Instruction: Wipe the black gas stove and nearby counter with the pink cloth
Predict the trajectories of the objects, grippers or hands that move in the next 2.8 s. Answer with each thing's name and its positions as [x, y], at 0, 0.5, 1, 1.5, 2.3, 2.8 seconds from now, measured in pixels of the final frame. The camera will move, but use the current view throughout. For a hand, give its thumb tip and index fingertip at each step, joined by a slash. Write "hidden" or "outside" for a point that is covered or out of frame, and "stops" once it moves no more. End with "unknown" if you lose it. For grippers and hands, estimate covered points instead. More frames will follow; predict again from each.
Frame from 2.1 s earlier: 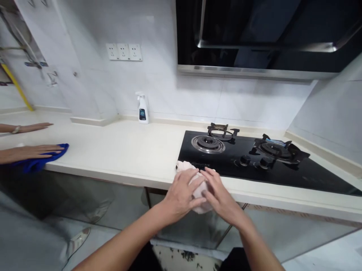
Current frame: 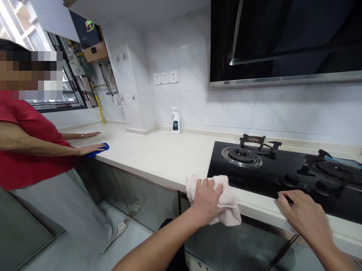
pink cloth: [216, 198] [240, 203] [222, 160] [241, 179] [258, 165] [253, 181]
left hand: [230, 209]/[222, 185] [252, 211]/[247, 197] [233, 162]/[228, 150] [266, 191]/[256, 176] [282, 170]/[277, 168] [272, 191]/[270, 181]
right hand: [281, 197]/[279, 196] [282, 196]/[280, 197] [283, 194]/[277, 196] [313, 193]/[302, 193] [298, 193]/[291, 196] [300, 197]/[295, 199]

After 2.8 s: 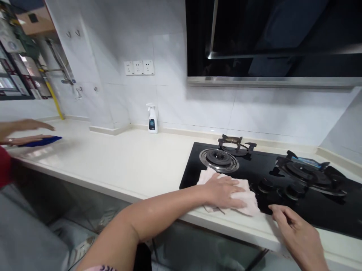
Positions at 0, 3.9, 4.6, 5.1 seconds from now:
pink cloth: [228, 192] [173, 207] [203, 214] [233, 197]
left hand: [247, 206]/[245, 191] [191, 219]/[187, 198] [182, 190]/[189, 182] [186, 185]/[186, 182]

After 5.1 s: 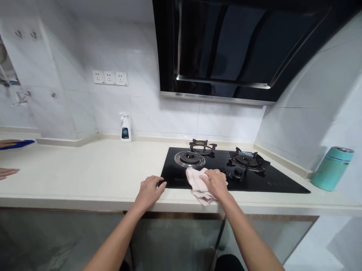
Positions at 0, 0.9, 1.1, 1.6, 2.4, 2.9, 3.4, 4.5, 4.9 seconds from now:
pink cloth: [202, 184] [247, 186] [247, 189] [269, 192] [243, 171] [241, 171] [228, 174] [195, 181] [199, 174]
right hand: [201, 176]/[204, 178] [227, 182]/[226, 176] [230, 193]/[223, 184] [254, 184]/[253, 178] [230, 165]/[230, 169] [229, 172]/[231, 171] unknown

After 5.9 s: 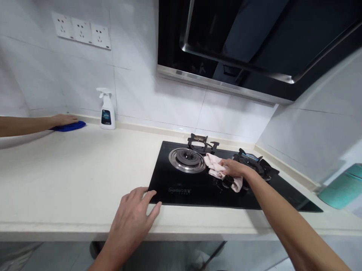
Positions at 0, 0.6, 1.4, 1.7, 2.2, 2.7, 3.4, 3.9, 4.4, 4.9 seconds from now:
pink cloth: [222, 169] [201, 191] [228, 172] [225, 170] [240, 171] [267, 197] [252, 205] [191, 198] [191, 182] [206, 190]
left hand: [156, 202]/[156, 193] [156, 202]/[155, 193] [156, 202]/[155, 192] [157, 201]/[155, 192] [157, 201]/[155, 192] [158, 201]/[155, 192] [158, 202]/[155, 192] [156, 199]/[156, 191] [150, 199]/[153, 190] [183, 196]/[181, 180]
right hand: [221, 175]/[218, 168] [218, 195]/[206, 190] [238, 187]/[230, 173] [235, 179]/[227, 168] [244, 175]/[244, 173] [266, 204]/[270, 201] [243, 203]/[246, 198] [181, 206]/[184, 195] [197, 172]/[193, 167] [242, 195]/[236, 189]

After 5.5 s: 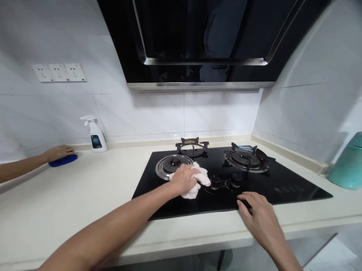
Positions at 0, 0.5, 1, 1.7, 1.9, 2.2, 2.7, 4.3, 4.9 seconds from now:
pink cloth: [193, 180] [225, 169] [207, 169] [186, 197] [174, 199] [157, 198] [145, 190] [152, 165] [144, 203]
left hand: [196, 178]/[202, 173] [232, 177]/[233, 169] [211, 173]/[214, 171] [190, 205]/[193, 197] [177, 208]/[180, 198] [158, 203]/[162, 195] [149, 191]/[147, 187] [159, 162]/[157, 158] [154, 205]/[155, 194]

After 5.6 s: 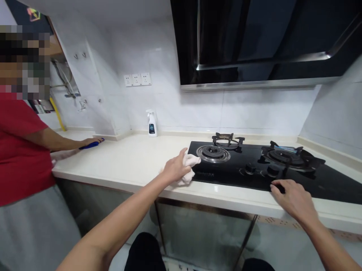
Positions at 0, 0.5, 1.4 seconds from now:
pink cloth: [184, 168] [250, 200] [158, 188]
left hand: [188, 170]/[189, 156] [261, 210]/[254, 193] [159, 199]/[162, 182]

